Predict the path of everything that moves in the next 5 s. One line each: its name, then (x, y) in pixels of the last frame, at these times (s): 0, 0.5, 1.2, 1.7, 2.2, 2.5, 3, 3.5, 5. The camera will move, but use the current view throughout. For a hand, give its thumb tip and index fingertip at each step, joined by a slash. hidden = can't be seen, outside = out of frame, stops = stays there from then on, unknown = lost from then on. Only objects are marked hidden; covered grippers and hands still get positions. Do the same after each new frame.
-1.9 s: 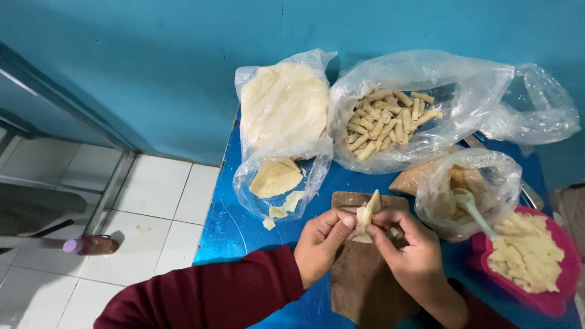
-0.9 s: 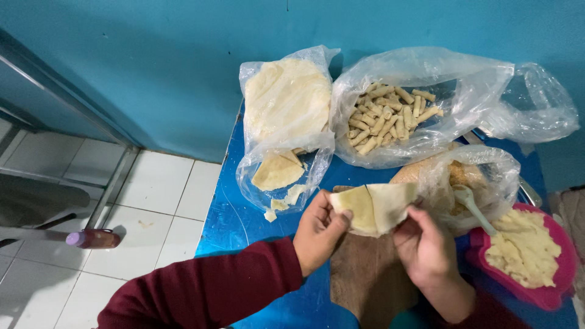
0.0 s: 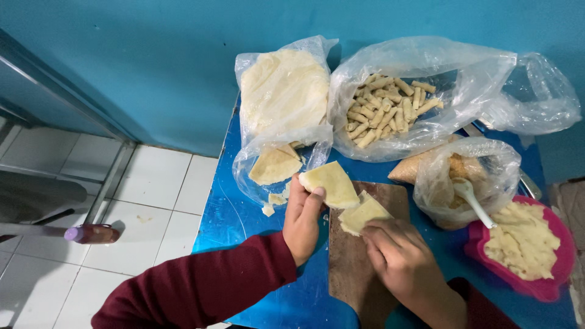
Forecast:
stack of pale wrapper wedges: (330, 185) (336, 186) (329, 183) (330, 220) (341, 224) (340, 222) (328, 208) (336, 194) (364, 214)
left hand: (320, 191)/(321, 167) (326, 191)/(329, 181) (324, 194)/(326, 182) (330, 202)/(340, 204) (354, 232)/(356, 214) (357, 224)/(353, 207) (319, 196)/(331, 177) (321, 185)/(324, 172) (356, 220)/(358, 215)
right hand: (368, 243)/(367, 233) (366, 246)/(366, 233) (377, 234)/(391, 222) (377, 234)/(379, 216) (376, 237)/(378, 226) (378, 225)/(385, 217) (381, 222)/(383, 207) (365, 243)/(372, 233) (376, 227)/(379, 220)

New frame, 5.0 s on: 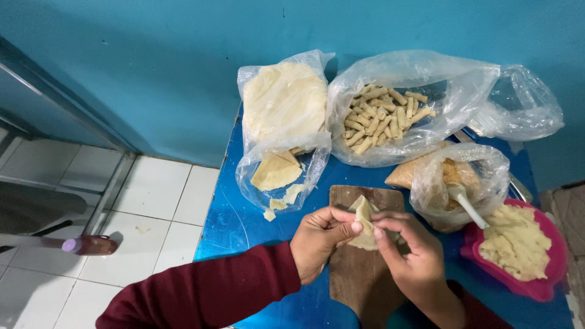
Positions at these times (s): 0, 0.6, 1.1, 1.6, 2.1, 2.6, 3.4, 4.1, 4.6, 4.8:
stack of pale wrapper wedges: (363, 219) (344, 212) (328, 196) (335, 199) (371, 225) (365, 225) (335, 202) (376, 228) (368, 227) (364, 225)
thin pale wrapper wedge: hidden (410, 207) (366, 224) (366, 226) hidden hidden hidden hidden hidden hidden
thin pale wrapper wedge: hidden hidden hidden hidden hidden hidden (367, 234) (369, 246) (372, 255) (372, 255)
thin pale wrapper wedge: hidden hidden hidden hidden hidden hidden hidden hidden (382, 233) (403, 221)
left hand: (355, 225)/(356, 220) (328, 208)/(330, 205) (315, 195)/(318, 190) (321, 197)/(320, 194) (358, 232)/(360, 228) (360, 238)/(357, 230) (319, 201)/(322, 197) (361, 245)/(363, 241) (361, 240)/(357, 232) (345, 225)/(338, 221)
right hand: (375, 231)/(377, 224) (437, 202)/(426, 199) (369, 251)/(370, 243) (365, 259)/(367, 248) (373, 244)/(383, 231) (383, 242)/(383, 234) (370, 263)/(374, 254) (375, 253)/(384, 237) (388, 243)/(384, 238) (429, 233)/(424, 223)

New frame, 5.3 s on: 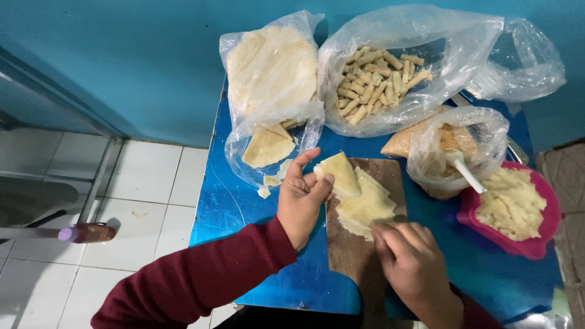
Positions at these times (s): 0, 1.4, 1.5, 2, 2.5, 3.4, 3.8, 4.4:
stack of pale wrapper wedges: (338, 175) (338, 177) (339, 177) (360, 197) (363, 203) (333, 180) (334, 180) (374, 237)
thin pale wrapper wedge: (367, 207) (369, 223) (370, 222) (367, 229) (367, 229) (367, 229) hidden hidden
thin pale wrapper wedge: hidden hidden hidden hidden hidden (405, 217) (369, 218) (373, 207)
left hand: (329, 178)/(320, 153) (328, 177)/(326, 154) (329, 178)/(327, 154) (347, 204)/(351, 172) (358, 226)/(348, 169) (327, 177)/(333, 174) (327, 174)/(325, 175) (369, 247)/(373, 217)
right hand: (377, 239)/(375, 228) (392, 229)/(399, 223) (395, 226)/(401, 221) (378, 222)/(386, 210) (369, 219)/(375, 210) (413, 235)/(416, 228) (369, 252)/(370, 244) (396, 243)/(409, 214)

